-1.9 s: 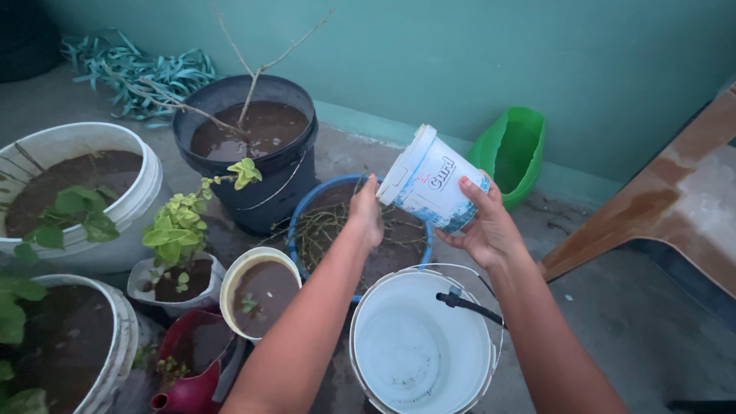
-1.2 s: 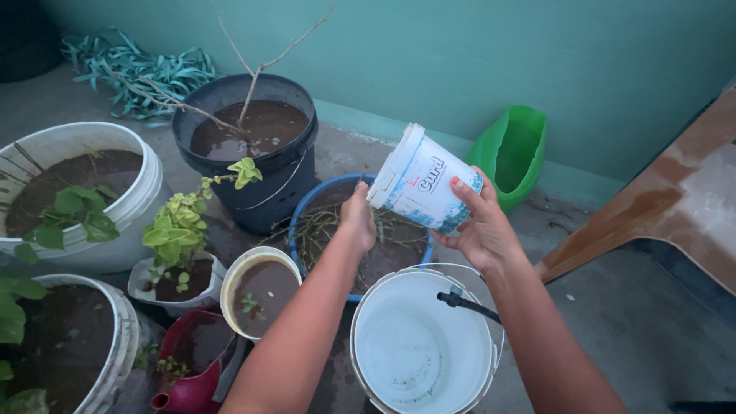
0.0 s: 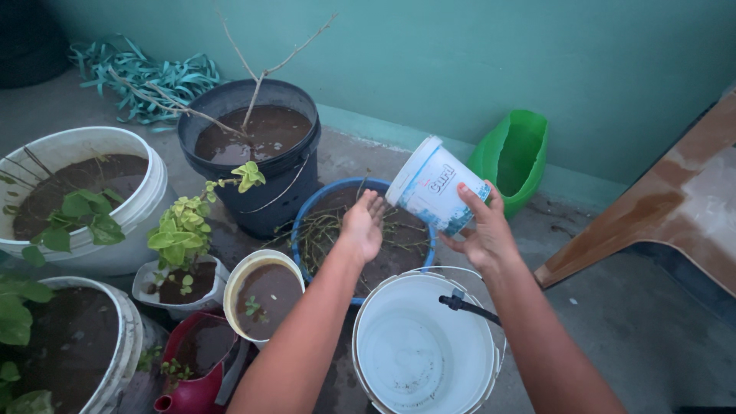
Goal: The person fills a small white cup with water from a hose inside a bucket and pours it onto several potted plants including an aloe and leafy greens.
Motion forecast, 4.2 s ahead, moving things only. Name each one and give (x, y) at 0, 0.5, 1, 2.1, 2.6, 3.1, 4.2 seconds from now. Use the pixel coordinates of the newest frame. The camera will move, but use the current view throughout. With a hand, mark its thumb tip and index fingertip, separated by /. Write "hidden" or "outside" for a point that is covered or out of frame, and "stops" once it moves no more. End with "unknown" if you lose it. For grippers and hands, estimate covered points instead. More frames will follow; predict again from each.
small white curd cup with blue label: (438, 186) (390, 176) (378, 199) (380, 190) (381, 186) (384, 187) (409, 285)
left hand: (366, 194)/(377, 192) (410, 214)/(353, 156) (365, 230)/(363, 174) (353, 217)/(379, 169) (345, 212)/(382, 167) (348, 204)/(387, 169) (418, 316)/(378, 270)
right hand: (462, 189)/(483, 182) (430, 196)/(409, 197) (441, 196)/(406, 198) (435, 203)/(407, 202) (429, 206)/(407, 203) (423, 209)/(407, 201) (454, 251)/(447, 255)

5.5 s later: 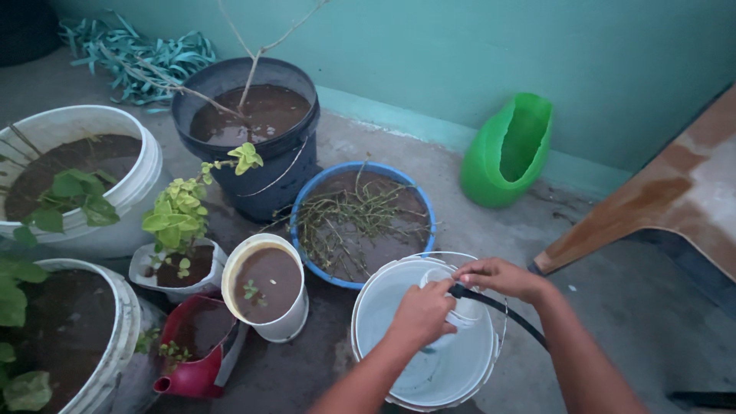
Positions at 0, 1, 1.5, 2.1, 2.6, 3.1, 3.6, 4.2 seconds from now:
small white curd cup with blue label: (449, 299) (431, 300) (425, 296) (420, 295) (417, 286) (411, 308) (399, 319) (401, 311)
black hose with nozzle: (504, 308) (496, 308) (486, 311) (477, 316) (516, 330) (441, 310) (445, 309) (539, 352)
left hand: (452, 334)/(448, 312) (437, 323)/(433, 303) (426, 331)/(424, 310) (417, 331)/(414, 310) (419, 325)/(417, 303) (408, 348)/(401, 331) (402, 353)/(398, 339) (402, 346)/(397, 333)
right hand: (464, 282)/(455, 280) (446, 287)/(433, 271) (442, 299)/(431, 286) (423, 303)/(420, 292) (417, 288)/(426, 287) (449, 297)/(453, 294) (451, 315)/(451, 280) (444, 352)/(449, 293)

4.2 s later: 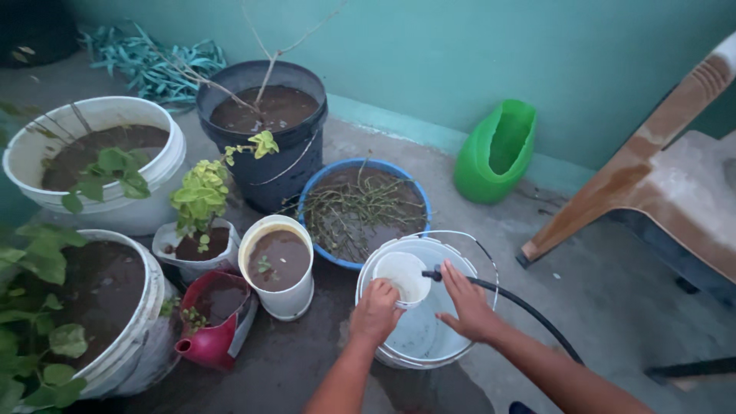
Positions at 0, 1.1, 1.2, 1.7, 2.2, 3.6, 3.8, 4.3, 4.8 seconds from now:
small white curd cup with blue label: (401, 281) (401, 284) (402, 284) (399, 283) (401, 288) (402, 289) (400, 291) stops
black hose with nozzle: (520, 302) (539, 316) (542, 318) (534, 315) (552, 329) (558, 338) stops
left hand: (402, 311)/(398, 299) (403, 318)/(400, 309) (404, 318)/(400, 308) (404, 317)/(402, 304) (398, 320)/(395, 314) (401, 320)/(401, 311) stops

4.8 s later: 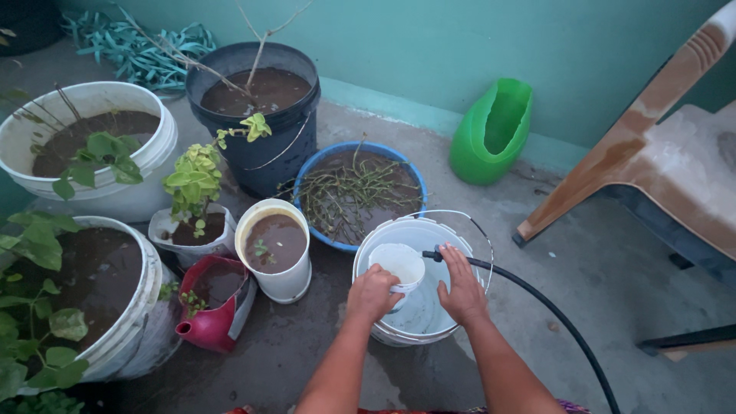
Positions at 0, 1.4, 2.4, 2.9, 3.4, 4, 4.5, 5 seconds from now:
left hand: (401, 297)/(398, 286) (401, 300)/(396, 289) (400, 300)/(396, 289) (400, 301)/(397, 289) (399, 301)/(396, 290) (400, 301)/(396, 291) (404, 301)/(397, 290) (406, 312)/(398, 294)

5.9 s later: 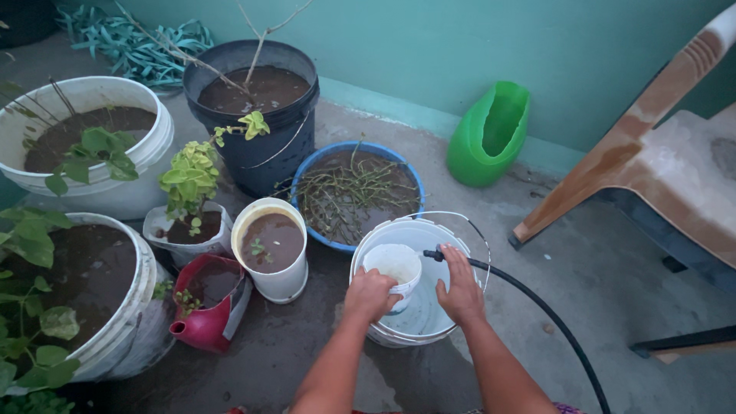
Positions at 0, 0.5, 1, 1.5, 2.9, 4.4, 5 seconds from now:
small white curd cup with blue label: (392, 274) (391, 276) (392, 280) (394, 284) (370, 258) (366, 252) (353, 246)
black hose with nozzle: (545, 307) (546, 307) (545, 308) (546, 308) (519, 293) stops
left hand: (401, 299)/(392, 292) (398, 302)/(395, 291) (399, 303)/(395, 290) (403, 305)/(394, 294) (373, 296)/(362, 286) (384, 291)/(367, 278) (375, 277)/(319, 240)
right hand: (441, 284)/(444, 246) (440, 284)/(444, 246) (441, 284)/(444, 246) (441, 284)/(445, 246) (436, 294)/(448, 258) (413, 299)/(415, 300) (413, 295)/(411, 298)

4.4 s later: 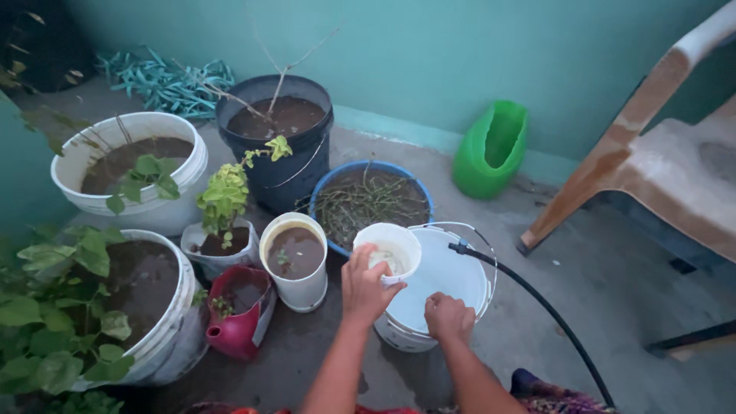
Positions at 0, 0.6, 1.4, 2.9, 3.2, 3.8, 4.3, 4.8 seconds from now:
small white curd cup with blue label: (386, 254) (374, 251) (320, 183) (341, 154) stops
left hand: (403, 289)/(388, 278) (394, 279)/(343, 246) (338, 212)/(285, 168) (345, 193)/(320, 121) stops
right hand: (430, 300)/(432, 302) (430, 298)/(428, 301) (418, 205)/(408, 200) (396, 161)/(380, 156) (397, 161)/(381, 154) (393, 165)/(377, 157) (388, 167)/(372, 160) (385, 167)/(368, 161)

